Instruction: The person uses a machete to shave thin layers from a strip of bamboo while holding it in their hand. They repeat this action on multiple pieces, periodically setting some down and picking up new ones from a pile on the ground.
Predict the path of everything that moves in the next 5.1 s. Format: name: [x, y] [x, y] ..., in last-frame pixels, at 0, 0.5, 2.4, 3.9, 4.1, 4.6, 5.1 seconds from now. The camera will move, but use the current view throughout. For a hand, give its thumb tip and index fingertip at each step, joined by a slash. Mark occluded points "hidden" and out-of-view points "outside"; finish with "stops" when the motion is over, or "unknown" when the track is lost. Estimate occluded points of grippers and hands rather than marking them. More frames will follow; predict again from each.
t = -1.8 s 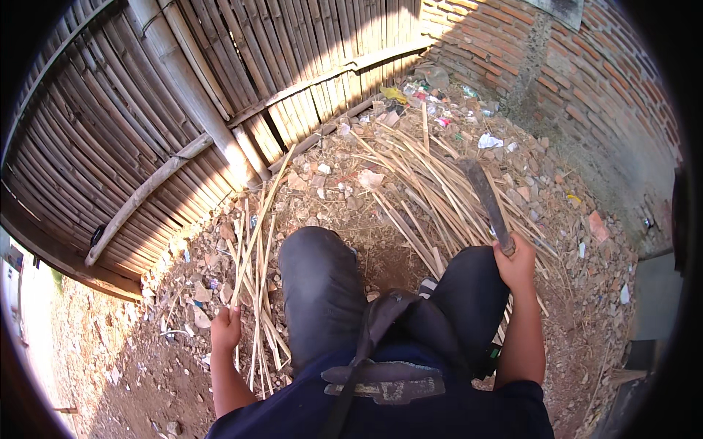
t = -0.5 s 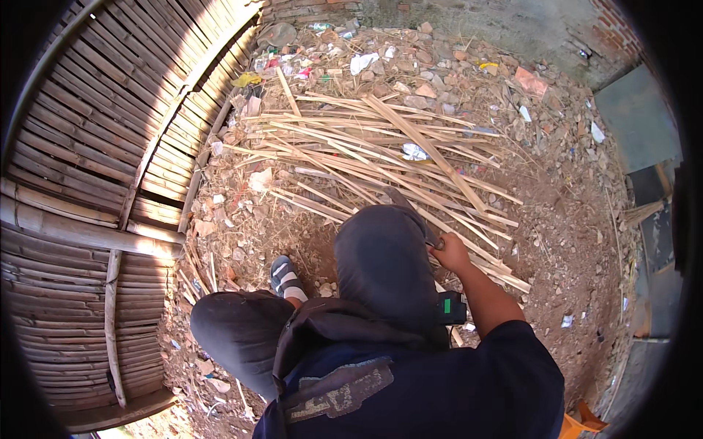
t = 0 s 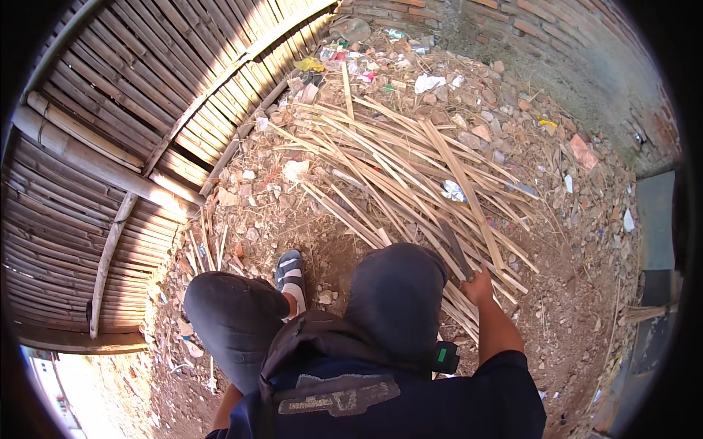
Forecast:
machete: [456, 248] [455, 282] hidden [451, 295] [458, 293] [457, 240] [447, 229]
right hand: [460, 285]/[469, 274] [454, 302]/[462, 294] [463, 329]/[471, 324] [453, 332]/[460, 329] [460, 321]/[465, 317] [467, 271]/[476, 263] [457, 263]/[467, 255]

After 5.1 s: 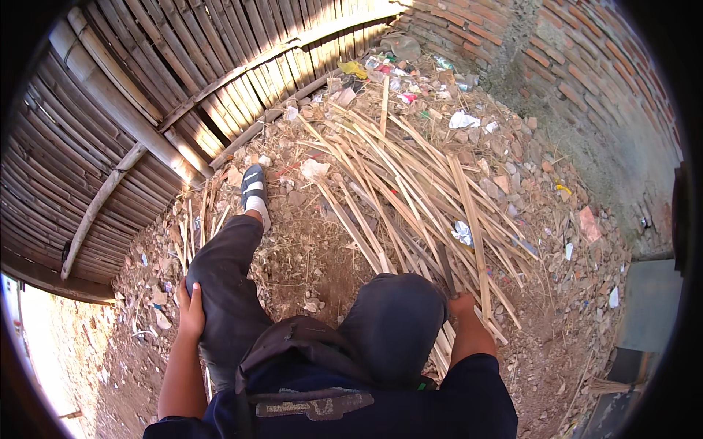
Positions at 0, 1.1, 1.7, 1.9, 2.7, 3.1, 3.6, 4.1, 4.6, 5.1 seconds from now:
machete: [445, 267] [475, 290] [444, 265] [428, 249] [323, 157] [302, 178] [306, 170] [325, 151] [317, 153] [310, 157]
long flat bamboo strip: hidden hidden [292, 205] [276, 210] [275, 193] [286, 198] [282, 201] [288, 200] stops
left hand: [195, 284]/[184, 277] [222, 264]/[196, 230] [326, 219]/[324, 181] [325, 236]/[324, 223] [278, 198]/[270, 202] [281, 204]/[274, 209] [279, 205]/[272, 213] [278, 207]/[270, 216] [283, 210]/[275, 219] [292, 218]/[278, 219]
right hand: [447, 302]/[457, 296] [482, 330]/[492, 321] [475, 316]/[483, 302] [464, 302]/[471, 288] [345, 213]/[359, 201] [346, 222]/[355, 206] [350, 214]/[357, 205] [351, 201]/[361, 193] [350, 204]/[356, 196] [347, 206]/[355, 196]

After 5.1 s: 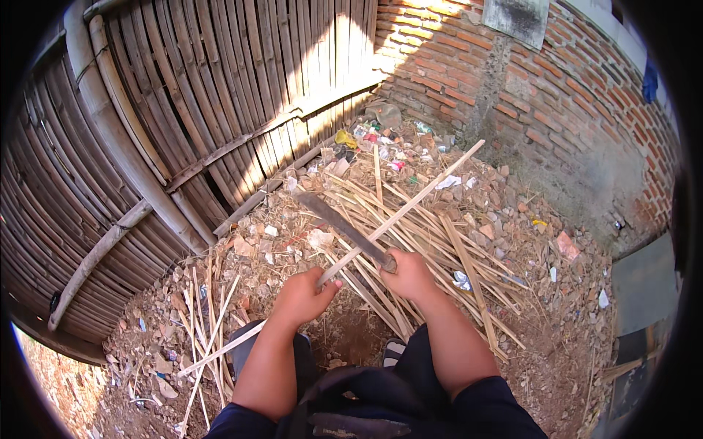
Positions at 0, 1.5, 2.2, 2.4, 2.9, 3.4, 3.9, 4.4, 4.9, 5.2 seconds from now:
machete: [345, 228] [331, 252] [341, 250] [373, 214] [386, 203] [377, 210] [374, 209] [354, 226] [329, 255] [354, 223]
right hand: [383, 270]/[387, 261] [384, 277]/[386, 266] [384, 276]/[389, 269] [394, 260]/[398, 256] [400, 255]/[406, 251] [397, 257]/[402, 253] [396, 258]/[401, 254] [390, 265]/[393, 261] [382, 277]/[384, 270] [386, 266]/[390, 261]

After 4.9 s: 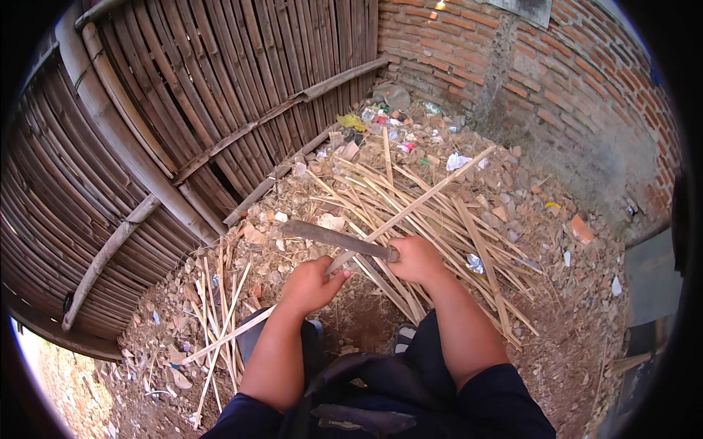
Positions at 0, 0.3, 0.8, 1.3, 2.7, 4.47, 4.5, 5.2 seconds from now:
machete: [337, 239] [362, 205] [344, 224] [338, 238] [366, 201] [344, 221] [337, 229] [342, 223]
right hand: [392, 261]/[394, 254] [396, 249]/[400, 244] [393, 255]/[396, 249] [394, 259]/[396, 251] [407, 238]/[419, 231] [398, 249]/[403, 236] [395, 253]/[400, 241] [399, 247]/[403, 237]

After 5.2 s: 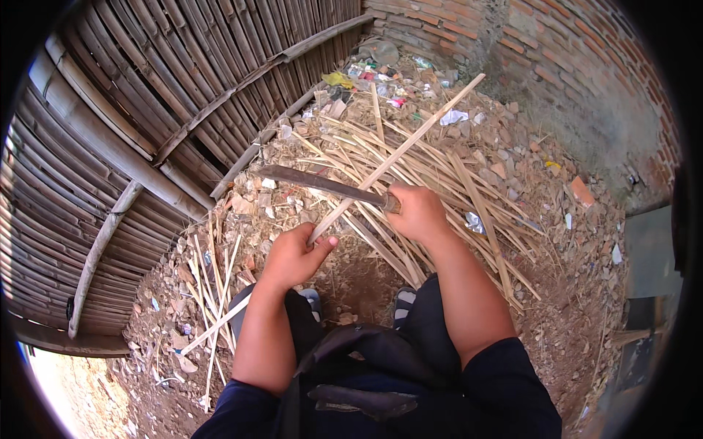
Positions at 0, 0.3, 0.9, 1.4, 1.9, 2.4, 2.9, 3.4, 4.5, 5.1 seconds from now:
machete: [327, 185] [376, 136] [336, 176] [352, 159] [343, 168] [341, 171] [334, 182] [332, 191] [352, 158] [329, 183]
right hand: [391, 208]/[395, 197] [411, 188]/[417, 177] [394, 207]/[398, 196] [394, 201]/[401, 191] [395, 205]/[399, 197] [393, 208]/[398, 199] [388, 215]/[392, 204] [385, 220]/[388, 206] [394, 207]/[393, 189] [392, 210]/[395, 199]

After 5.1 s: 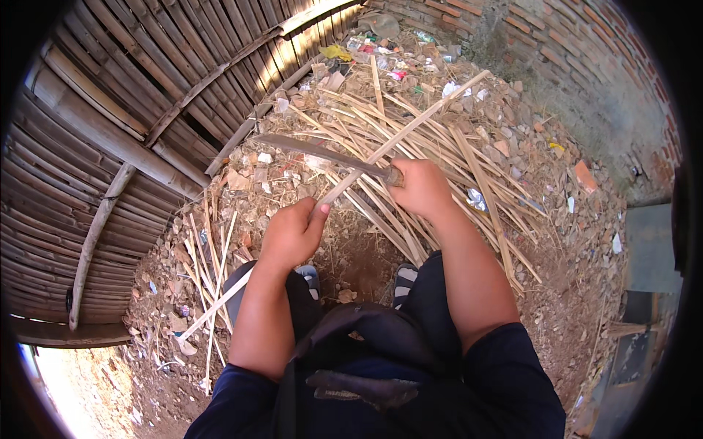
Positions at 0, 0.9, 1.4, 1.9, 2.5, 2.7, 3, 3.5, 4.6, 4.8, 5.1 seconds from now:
machete: [327, 155] [322, 168] [330, 156] [354, 130] [355, 130] [351, 131] [327, 161] [344, 139] [340, 147] stops

